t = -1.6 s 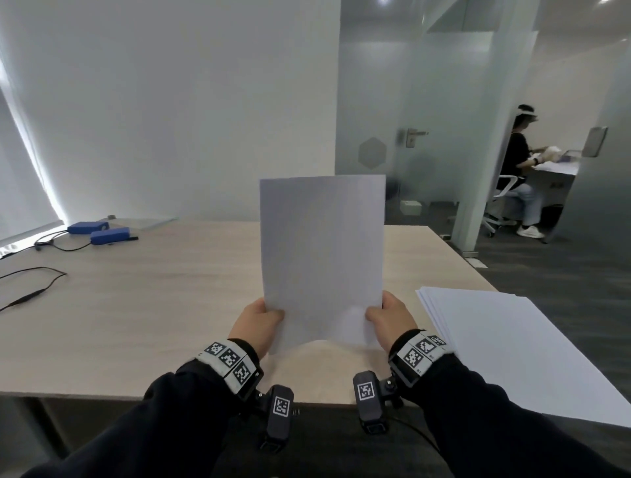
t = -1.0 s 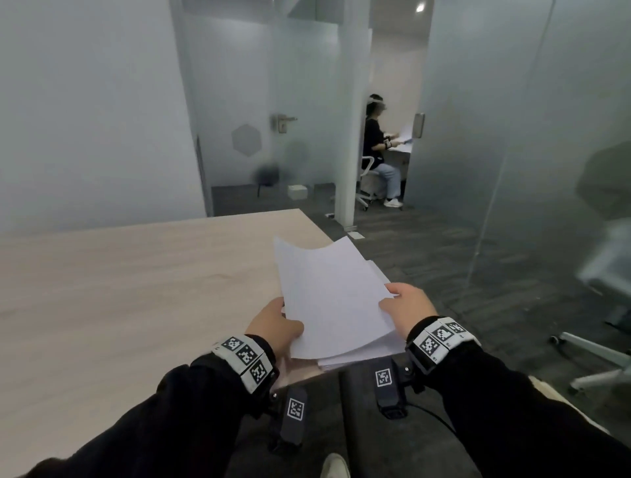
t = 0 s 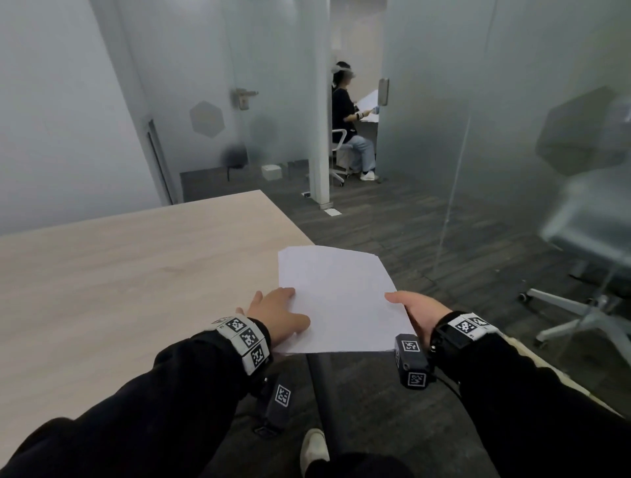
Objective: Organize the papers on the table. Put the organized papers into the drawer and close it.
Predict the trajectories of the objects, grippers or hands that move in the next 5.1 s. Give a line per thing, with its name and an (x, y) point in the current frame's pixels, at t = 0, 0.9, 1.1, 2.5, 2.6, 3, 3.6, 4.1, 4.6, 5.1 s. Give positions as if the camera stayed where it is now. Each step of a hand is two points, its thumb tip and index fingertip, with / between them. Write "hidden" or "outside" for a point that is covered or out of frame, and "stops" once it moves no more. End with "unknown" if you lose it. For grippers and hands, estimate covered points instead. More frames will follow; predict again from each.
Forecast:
stack of white papers: (337, 301) (124, 256) (44, 240) outside outside outside outside (19, 284) (26, 301) outside
left hand: (300, 327)/(293, 296) (113, 294)/(114, 286) (31, 299)/(38, 292) outside outside outside outside (17, 330)/(34, 320) (47, 365)/(36, 365) outside
right hand: (381, 303)/(376, 314) (226, 281)/(215, 262) (168, 281)/(155, 262) (87, 141)/(76, 154) (98, 143)/(72, 145) (73, 180)/(101, 196) (93, 263)/(108, 266) (111, 294)/(125, 297) (116, 330)/(129, 322) outside

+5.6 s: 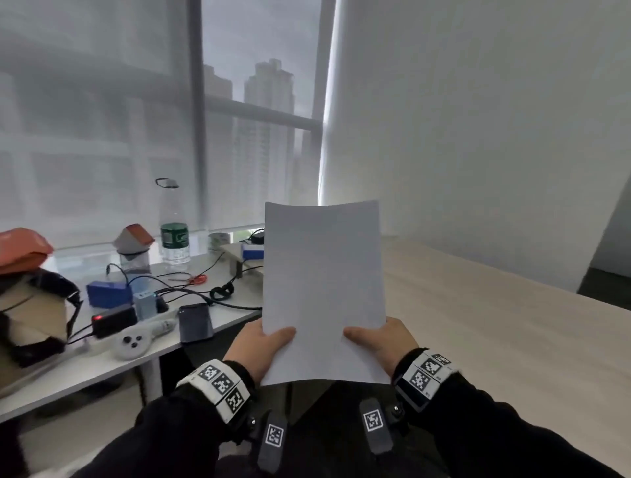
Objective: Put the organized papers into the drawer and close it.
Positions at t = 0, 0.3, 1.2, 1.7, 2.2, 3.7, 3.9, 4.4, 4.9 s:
stack of white papers: (323, 293) (266, 302) (86, 377) (58, 448) outside outside outside outside outside
left hand: (295, 329)/(294, 328) (234, 342)/(236, 342) (37, 447)/(36, 446) outside outside outside outside outside outside
right hand: (347, 330)/(352, 326) (290, 343)/(296, 336) (129, 390)/(137, 397) (99, 460)/(112, 459) outside outside outside outside outside

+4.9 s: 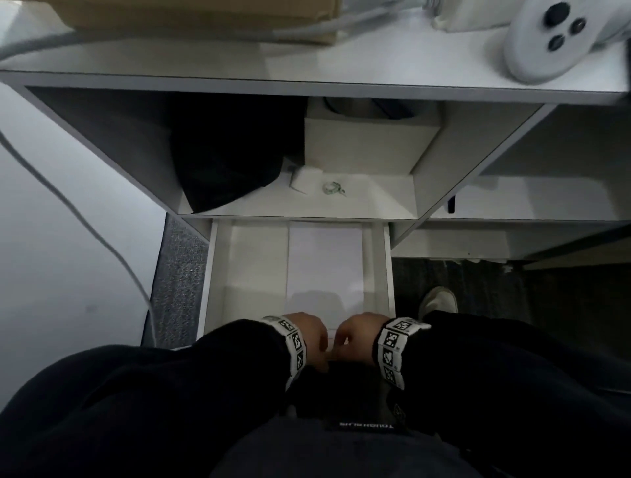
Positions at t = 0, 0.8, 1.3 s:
white drawer with wooden front: (296, 286) (298, 248) (301, 231)
left hand: (327, 363)/(320, 349) (310, 264)/(304, 253) (310, 256)/(310, 231)
right hand: (326, 354)/(336, 348) (351, 266)/(349, 254) (347, 259)/(346, 259)

